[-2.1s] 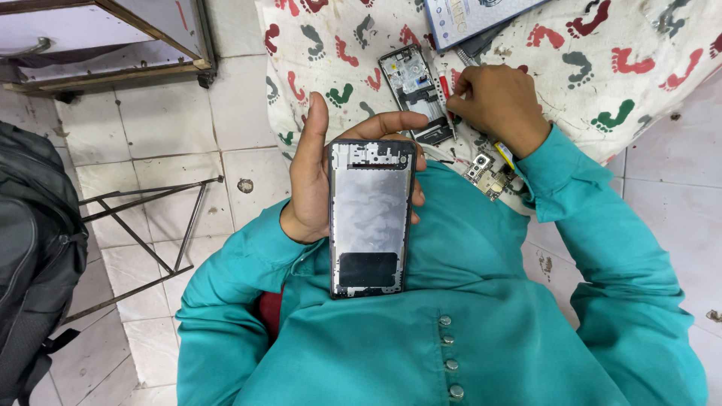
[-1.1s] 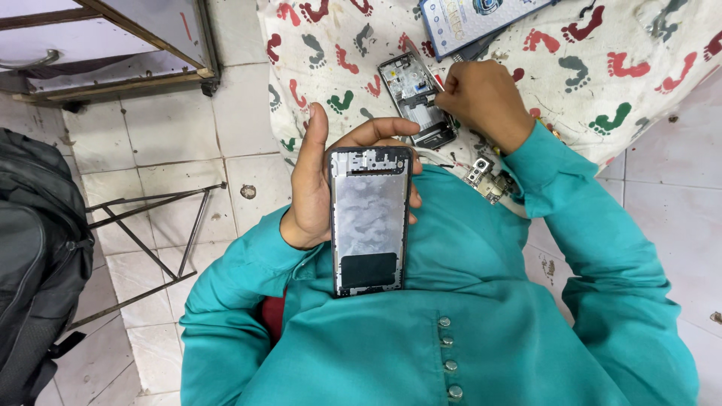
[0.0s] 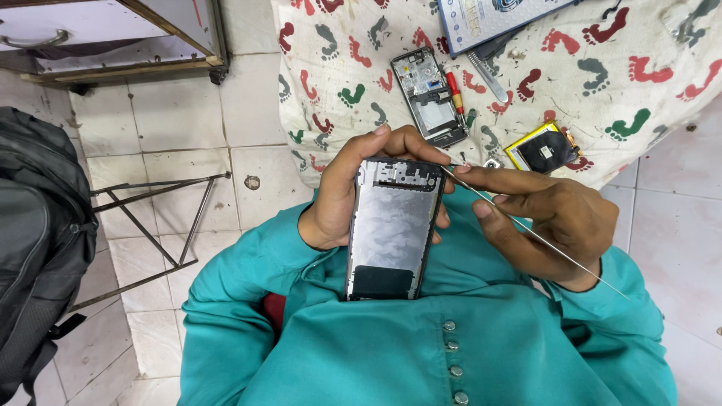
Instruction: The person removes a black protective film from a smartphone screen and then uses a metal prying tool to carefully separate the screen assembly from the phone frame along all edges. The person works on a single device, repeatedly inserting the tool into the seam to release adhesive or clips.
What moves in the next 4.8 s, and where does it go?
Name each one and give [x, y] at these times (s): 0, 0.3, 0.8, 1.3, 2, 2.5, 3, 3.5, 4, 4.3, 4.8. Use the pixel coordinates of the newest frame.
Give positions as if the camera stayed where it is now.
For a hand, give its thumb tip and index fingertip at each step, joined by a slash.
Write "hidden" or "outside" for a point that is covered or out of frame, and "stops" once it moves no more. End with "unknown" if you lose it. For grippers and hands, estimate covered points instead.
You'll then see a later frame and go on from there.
black and silver phone frame: [393, 230] [394, 232] [407, 240] [408, 240] [408, 237] [406, 236] [404, 235] [403, 236] [409, 239] [412, 240] [422, 242]
thin metal prying tool: [530, 231] [527, 233] [513, 238] [528, 248] [518, 234] [532, 247] [531, 241] [526, 253] [533, 247] [532, 249] [525, 254]
left hand: [379, 125]/[446, 162] [382, 126]/[443, 165] [411, 130]/[444, 173] [403, 127]/[453, 177] [402, 124]/[454, 180] [400, 123]/[458, 179] [398, 121]/[453, 181] [398, 124]/[450, 177] [408, 124]/[451, 184] [409, 118]/[459, 187] [413, 125]/[469, 167]
right hand: [478, 201]/[516, 204] [473, 202]/[507, 208] [443, 202]/[455, 199] [465, 215]/[470, 202] [465, 210]/[474, 201] [475, 216]/[465, 199] [472, 210]/[463, 201] [476, 211]/[461, 194] [461, 225]/[465, 199] [462, 232]/[473, 206] [466, 233]/[473, 208]

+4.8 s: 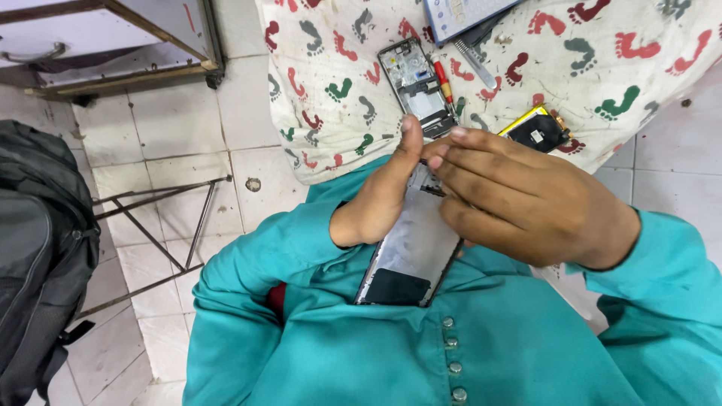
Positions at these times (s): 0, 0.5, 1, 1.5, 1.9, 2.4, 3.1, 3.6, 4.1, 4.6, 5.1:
black and silver phone frame: [412, 237] [408, 245] [406, 237] [404, 238] [400, 236] [403, 236] [398, 234] [396, 239] [398, 242] [396, 241] [390, 244]
thin metal prying tool: [510, 244] [508, 252] [509, 257] [487, 242] [514, 255] [532, 246] [502, 239] [509, 255] [506, 260] [484, 260] [508, 269]
left hand: [396, 121]/[456, 161] [391, 132]/[436, 144] [381, 126]/[438, 184] [385, 126]/[442, 135] [372, 115]/[437, 184] [366, 120]/[447, 181] [370, 118]/[442, 162] [374, 112]/[444, 174] [365, 127]/[437, 182] [369, 131]/[442, 155] [331, 137]/[429, 176]
right hand: [451, 225]/[456, 200] [457, 232]/[457, 207] [453, 213]/[454, 200] [443, 205]/[448, 198] [467, 222]/[475, 208] [484, 221]/[476, 204] [447, 226]/[452, 199] [453, 215]/[460, 208] [453, 216]/[466, 214] [429, 216]/[446, 209] [453, 223]/[462, 218]

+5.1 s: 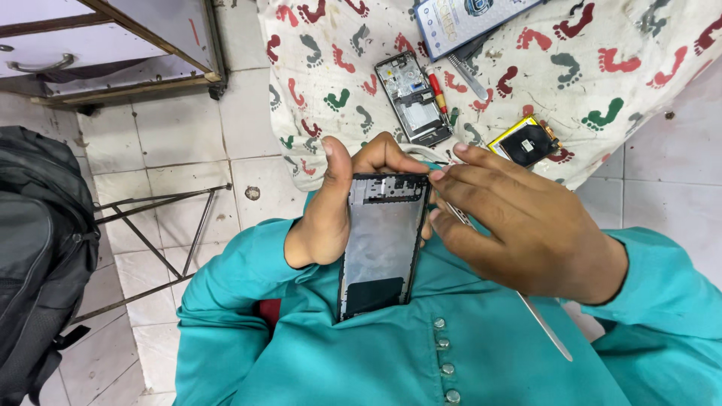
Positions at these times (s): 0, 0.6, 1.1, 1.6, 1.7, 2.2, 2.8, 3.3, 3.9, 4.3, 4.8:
black and silver phone frame: [382, 245] [393, 247] [412, 240] [384, 164] [382, 158] [367, 145] [351, 141] [350, 124] [337, 106] [331, 103] [322, 124]
thin metal prying tool: [499, 268] [531, 229] [528, 243] [494, 218] [489, 201] [460, 208] [429, 236] [457, 192] [429, 189] [427, 178] [451, 185]
left hand: [323, 139]/[421, 178] [338, 211]/[422, 167] [420, 268]/[437, 135] [390, 185]/[408, 39] [386, 176]/[411, 35] [363, 135]/[410, 26] [346, 137]/[388, 23] [342, 133]/[377, 33] [330, 106]/[354, 17] [323, 96]/[344, 12] [319, 138]/[328, 26]
right hand: [445, 223]/[452, 218] [456, 203]/[462, 200] [452, 183]/[469, 190] [419, 173]/[435, 178] [420, 170]/[435, 171] [400, 165]/[398, 159] [390, 181]/[387, 176] [380, 181]/[381, 176] [360, 169]/[362, 167] [371, 169]/[370, 166] [390, 168]/[394, 158]

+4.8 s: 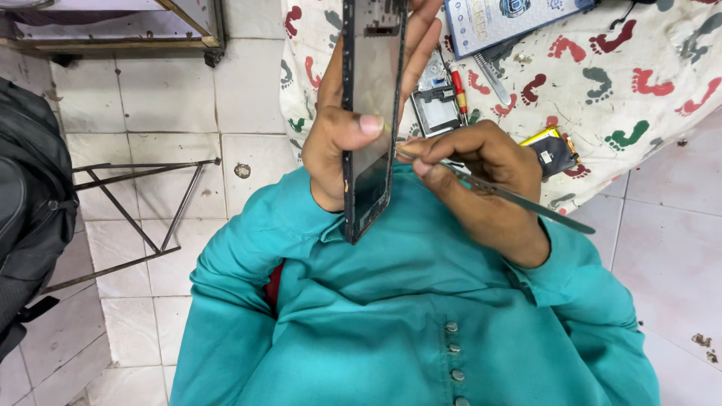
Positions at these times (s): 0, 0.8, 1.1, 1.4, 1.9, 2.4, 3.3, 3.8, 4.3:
black and silver phone frame: [372, 113] [382, 149] [386, 151] [405, 159] [391, 161] [385, 148] [398, 155] [334, 168] [298, 179]
thin metal prying tool: [494, 191] [480, 192] [481, 193] [502, 154] [486, 203] [467, 241] [515, 158] [514, 237] [516, 247]
left hand: [372, 128]/[392, 7] [394, 176]/[384, 28] [392, 179]/[385, 23] [411, 183]/[413, 38] [400, 176]/[408, 22] [392, 164]/[407, 32] [391, 178]/[427, 43] [274, 210]/outside [176, 256]/outside
right hand: [430, 166]/[436, 156] [421, 134]/[437, 141] [417, 133]/[433, 144] [433, 110]/[442, 115] [435, 147]/[434, 147] [424, 194]/[423, 192] [446, 125]/[460, 127] [460, 209]/[478, 190] [461, 224]/[472, 190]

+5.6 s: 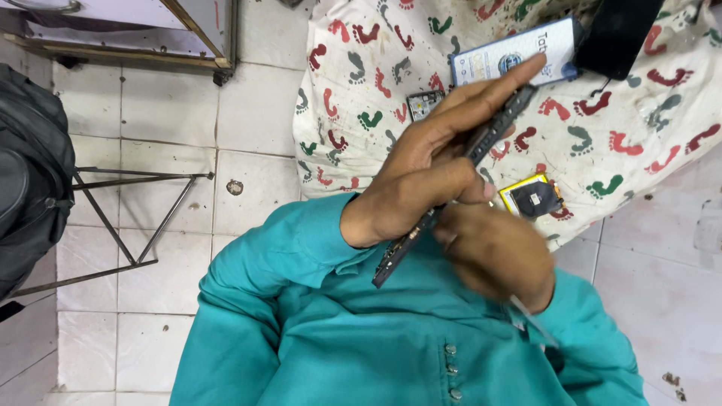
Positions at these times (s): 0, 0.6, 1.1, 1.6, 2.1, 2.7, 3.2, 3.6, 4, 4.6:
black and silver phone frame: [457, 186] [421, 163] [427, 162] [421, 166] [422, 163] [419, 166] [420, 176] [422, 175] [417, 183] [417, 168]
thin metal prying tool: [502, 288] [448, 303] [502, 237] [471, 275] [499, 234] [535, 175] [516, 227] [545, 191] [512, 234] [455, 291]
left hand: [462, 201]/[523, 87] [436, 157]/[478, 59] [434, 152]/[487, 56] [438, 142]/[486, 58] [439, 137]/[482, 57] [431, 149]/[482, 64] [431, 169]/[490, 81] [429, 169]/[491, 94] [426, 171]/[492, 89] [410, 171]/[477, 74]
right hand: [447, 233]/[444, 230] [415, 242]/[408, 241] [436, 206]/[444, 215] [435, 216]/[440, 221] [443, 189]/[455, 201] [489, 130]/[506, 139] [474, 170]/[481, 173] [474, 156]/[493, 173] [468, 164]/[482, 181] [422, 256]/[436, 256]

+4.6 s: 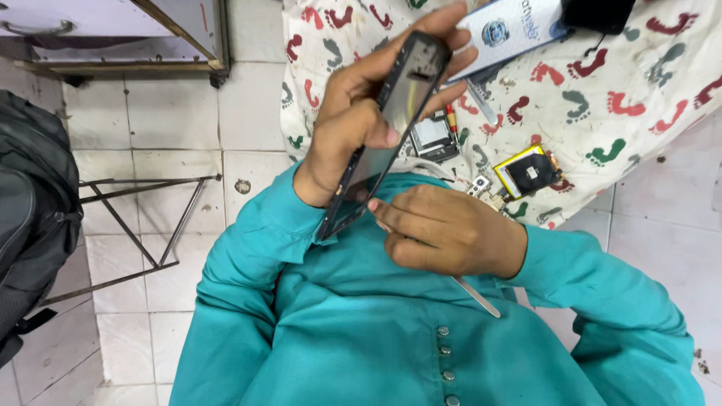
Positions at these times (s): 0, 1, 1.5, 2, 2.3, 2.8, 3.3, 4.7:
black and silver phone frame: [385, 138] [365, 174] [341, 163] [387, 225] [410, 242] [423, 246] stops
thin metal prying tool: [439, 263] [517, 259] [495, 266] [511, 259] [508, 266] [507, 257] [509, 259] [505, 312]
left hand: [375, 141]/[438, 26] [358, 218]/[448, 13] [318, 176]/outside [403, 207]/[413, 118] [419, 222]/[426, 173] [440, 209]/[447, 179] [441, 210]/[451, 194] [438, 203]/[453, 182]
right hand: [404, 230]/[417, 228] [459, 238]/[498, 222] [451, 262]/[453, 227] [449, 231]/[451, 215] [447, 252]/[442, 236] [455, 238]/[458, 230] [453, 239]/[463, 239] [455, 286]/[457, 282]

